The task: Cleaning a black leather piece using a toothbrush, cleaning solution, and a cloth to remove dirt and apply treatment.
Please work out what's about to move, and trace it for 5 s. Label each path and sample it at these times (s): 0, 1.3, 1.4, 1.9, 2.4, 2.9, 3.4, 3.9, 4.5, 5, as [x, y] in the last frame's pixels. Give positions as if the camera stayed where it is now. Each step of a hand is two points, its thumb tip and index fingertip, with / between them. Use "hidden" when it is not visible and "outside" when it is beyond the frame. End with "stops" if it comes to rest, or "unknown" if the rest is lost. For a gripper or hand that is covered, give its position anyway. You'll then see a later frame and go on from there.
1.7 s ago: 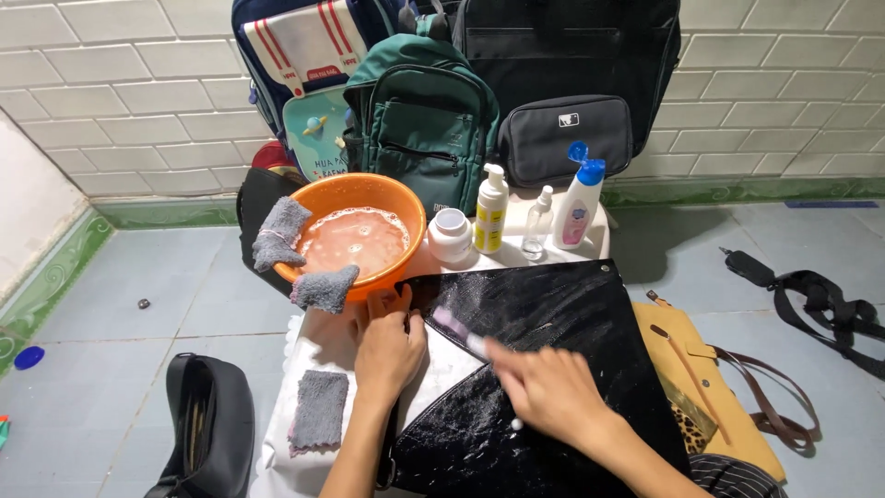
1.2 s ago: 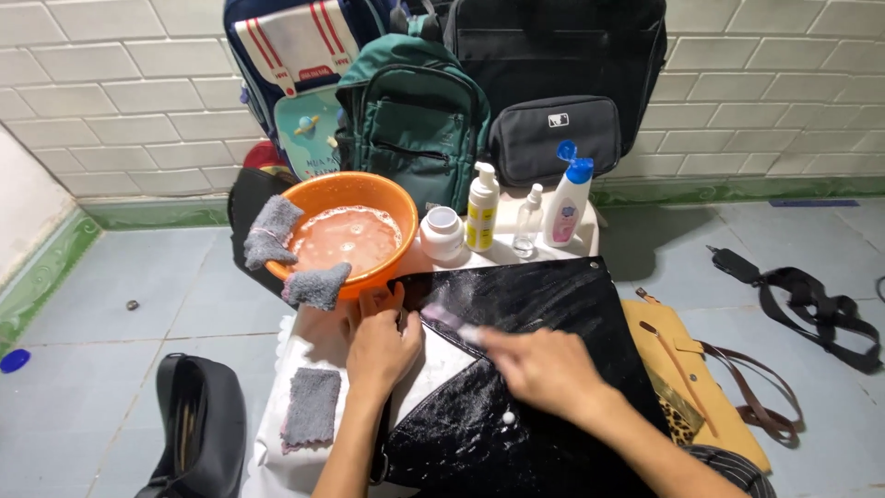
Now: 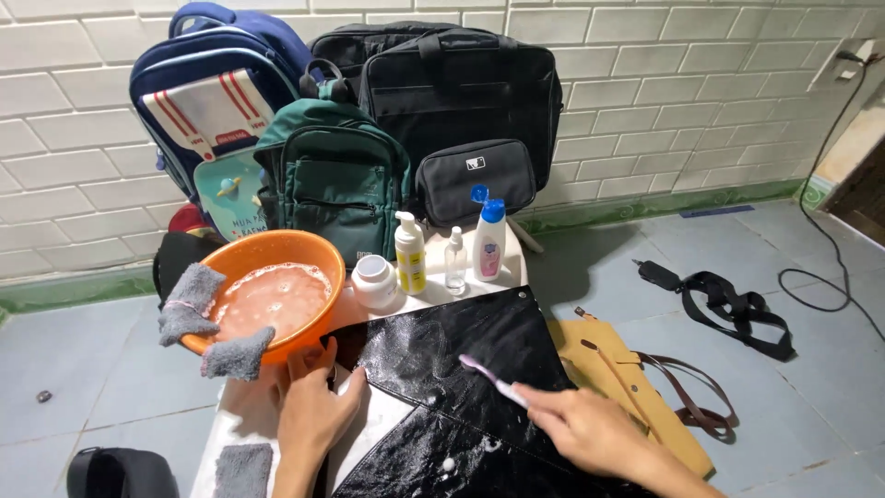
purple and white toothbrush: [503, 386] [525, 384] [515, 444] [555, 463] [515, 497] outside outside outside outside outside
left hand: [361, 372]/[333, 359] [362, 375]/[333, 380] [363, 374]/[334, 355] [360, 374]/[332, 354] [358, 372]/[328, 354] [340, 430]/[323, 391] outside outside outside outside
right hand: [538, 414]/[518, 398] [558, 414]/[521, 381] [561, 482]/[535, 452] outside/[581, 470] outside outside outside outside outside outside

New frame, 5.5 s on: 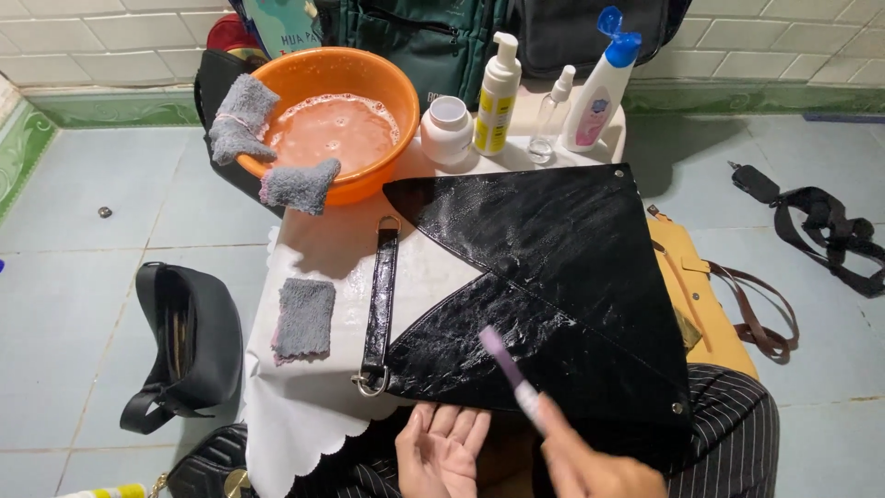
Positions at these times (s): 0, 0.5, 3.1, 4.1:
purple and white toothbrush: [521, 389] [561, 375] [623, 437] [622, 357]
left hand: [415, 416]/[424, 426] [455, 412]/[470, 439] [569, 383]/[606, 385] [559, 395]/[596, 396]
right hand: [559, 453]/[549, 404] [598, 442]/[584, 385] [628, 493]/[638, 450] [653, 424]/[646, 377]

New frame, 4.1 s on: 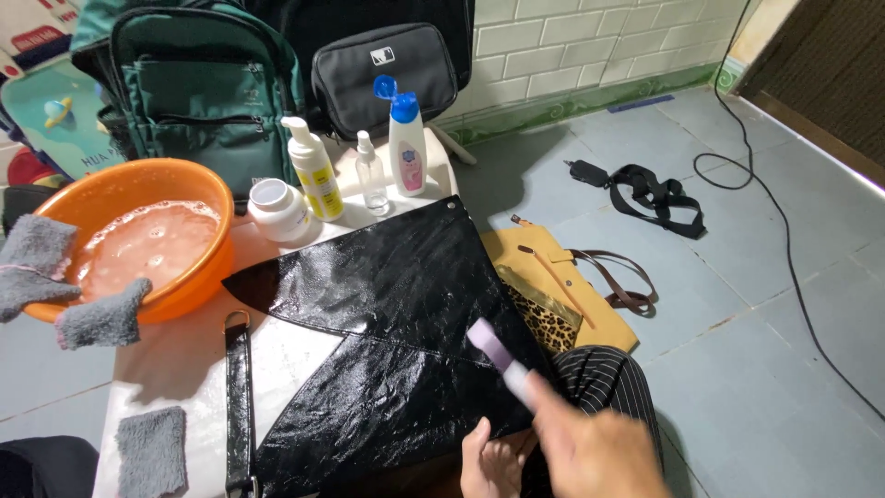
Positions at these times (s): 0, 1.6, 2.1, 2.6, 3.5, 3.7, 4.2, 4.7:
purple and white toothbrush: [513, 372] [502, 293] [390, 476] [376, 489] [417, 427] [426, 392] [410, 342] [339, 323]
right hand: [554, 428]/[539, 384] [536, 321]/[516, 291] [453, 496]/[420, 468] outside/[404, 484] [494, 432]/[476, 387] [476, 440]/[449, 400] [451, 389]/[430, 343] [375, 354]/[348, 328]

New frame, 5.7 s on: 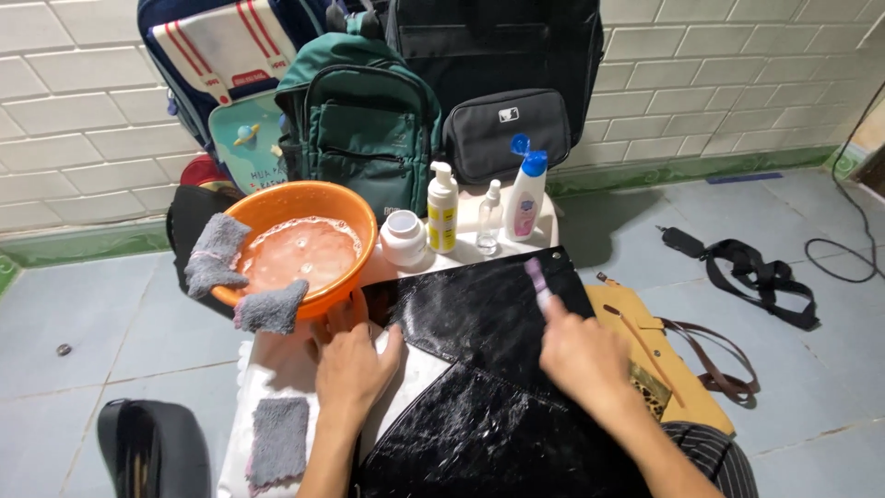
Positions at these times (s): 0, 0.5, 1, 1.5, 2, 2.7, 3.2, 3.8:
purple and white toothbrush: [543, 293] [541, 285] [575, 287] [576, 308] [563, 396] [578, 365] [410, 320] [465, 306]
right hand: [558, 329]/[555, 304] [558, 321]/[553, 297] [598, 319]/[577, 285] [606, 338]/[587, 317] [609, 443]/[585, 400] [608, 416]/[597, 379] [427, 348]/[425, 327] [489, 336]/[492, 325]

